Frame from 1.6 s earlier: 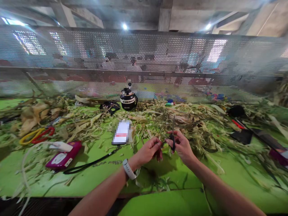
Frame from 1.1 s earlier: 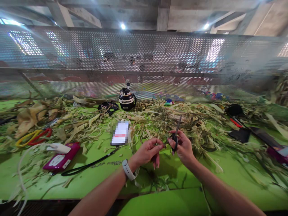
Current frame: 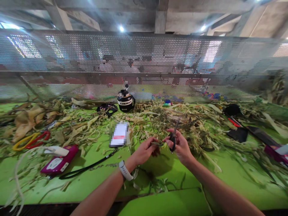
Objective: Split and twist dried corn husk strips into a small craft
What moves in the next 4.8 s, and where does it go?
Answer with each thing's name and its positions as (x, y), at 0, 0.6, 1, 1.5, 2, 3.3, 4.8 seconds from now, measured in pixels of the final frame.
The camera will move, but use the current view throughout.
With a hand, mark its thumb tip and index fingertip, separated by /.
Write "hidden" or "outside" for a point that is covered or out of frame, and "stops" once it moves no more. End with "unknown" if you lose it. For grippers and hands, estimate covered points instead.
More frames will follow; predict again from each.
black-handled scissors: (173, 138) (173, 148) (172, 152) (172, 152) (172, 152) (174, 147) (170, 147)
thin corn husk strip: (160, 143) (153, 137) (159, 141) (165, 140) (165, 138) (150, 134) (154, 138)
left hand: (160, 144)/(159, 145) (153, 136)/(153, 141) (160, 144)/(158, 148) (162, 145)/(160, 151) (161, 144)/(159, 150) (147, 132)/(150, 135) (152, 134)/(153, 140)
right hand: (166, 140)/(167, 131) (175, 152)/(173, 148) (162, 141)/(163, 133) (171, 131)/(166, 133) (173, 132)/(170, 134) (180, 153)/(180, 151) (165, 150)/(170, 149)

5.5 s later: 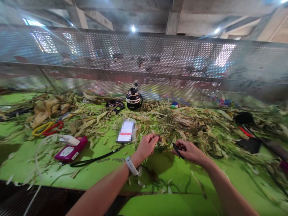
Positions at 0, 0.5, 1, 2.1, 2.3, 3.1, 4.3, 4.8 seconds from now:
black-handled scissors: (177, 149) (178, 148) (179, 143) hidden hidden hidden hidden hidden
thin corn husk strip: (161, 139) (162, 139) (160, 134) (167, 147) (170, 149) (162, 144) stops
left hand: (160, 137)/(160, 143) (161, 137)/(162, 142) (159, 134)/(160, 133) (160, 146)/(159, 149) (156, 138)/(155, 141) (165, 144)/(167, 138) (166, 141)/(161, 149) (166, 144)/(163, 150)
right hand: (172, 152)/(177, 151) (172, 149)/(179, 150) (179, 145)/(180, 141) (175, 146)/(181, 151) (174, 152)/(179, 155) (169, 145)/(171, 152) (164, 150)/(166, 155) (165, 152)/(164, 151)

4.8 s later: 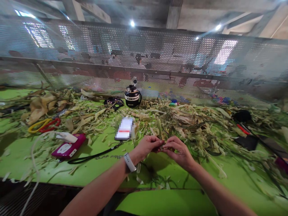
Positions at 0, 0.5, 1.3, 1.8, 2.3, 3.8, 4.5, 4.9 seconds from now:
thin corn husk strip: (162, 141) (160, 145) (162, 144) (165, 142) (169, 139) (168, 142) (159, 143) (163, 144)
left hand: (165, 141)/(162, 147) (167, 145)/(166, 145) (168, 148)/(167, 145) (166, 152)/(166, 151) (168, 150)/(168, 148) (168, 147)/(166, 143) (165, 144)/(162, 143) (165, 144)/(162, 146)
right hand: (164, 149)/(163, 148) (166, 144)/(167, 147) (165, 145)/(167, 140) (164, 144)/(166, 146) (166, 140)/(170, 143) (167, 145)/(169, 150) (166, 146)/(167, 147) (167, 146)/(166, 145)

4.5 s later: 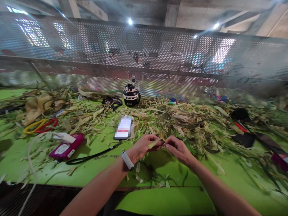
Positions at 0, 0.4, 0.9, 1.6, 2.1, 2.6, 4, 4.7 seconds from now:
thin corn husk strip: (158, 142) (163, 143) (164, 142) (168, 144) (167, 142) (164, 140) (160, 141) (161, 148)
right hand: (166, 144)/(167, 146) (166, 145)/(165, 144) (166, 142)/(167, 144) (165, 140)/(167, 142) (165, 140)/(168, 140) (165, 141)/(167, 145) (167, 144)/(168, 149) (167, 143)/(170, 148)

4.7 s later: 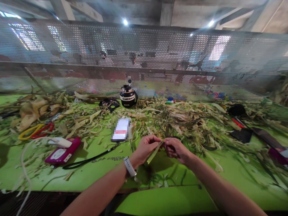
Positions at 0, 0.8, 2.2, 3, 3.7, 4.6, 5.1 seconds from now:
thin corn husk strip: (158, 148) (157, 140) (163, 146) (163, 141) (163, 141) (161, 137) (161, 137)
right hand: (165, 143)/(168, 147) (165, 143)/(161, 142) (165, 140)/(163, 140) (163, 141)/(165, 136) (163, 137)/(166, 142) (164, 143)/(160, 143) (164, 143)/(161, 143)

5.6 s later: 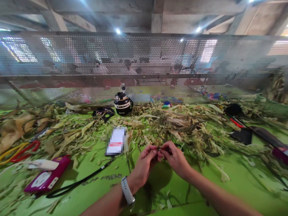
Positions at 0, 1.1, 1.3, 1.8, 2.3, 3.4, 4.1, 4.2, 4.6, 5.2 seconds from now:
left hand: (158, 151)/(157, 150) (161, 151)/(158, 157) (160, 151)/(158, 156) (159, 149)/(158, 158) (160, 151)/(158, 157) (166, 160)/(164, 164) (164, 157)/(159, 161) (163, 156)/(159, 160) (161, 153)/(159, 157) (162, 154)/(161, 149)
right hand: (161, 150)/(161, 150) (161, 152)/(162, 157) (161, 151)/(162, 157) (161, 152)/(162, 156) (161, 151)/(163, 157) (163, 152)/(168, 158) (164, 148)/(166, 155) (164, 148)/(165, 153) (161, 154)/(163, 157) (161, 153)/(164, 155)

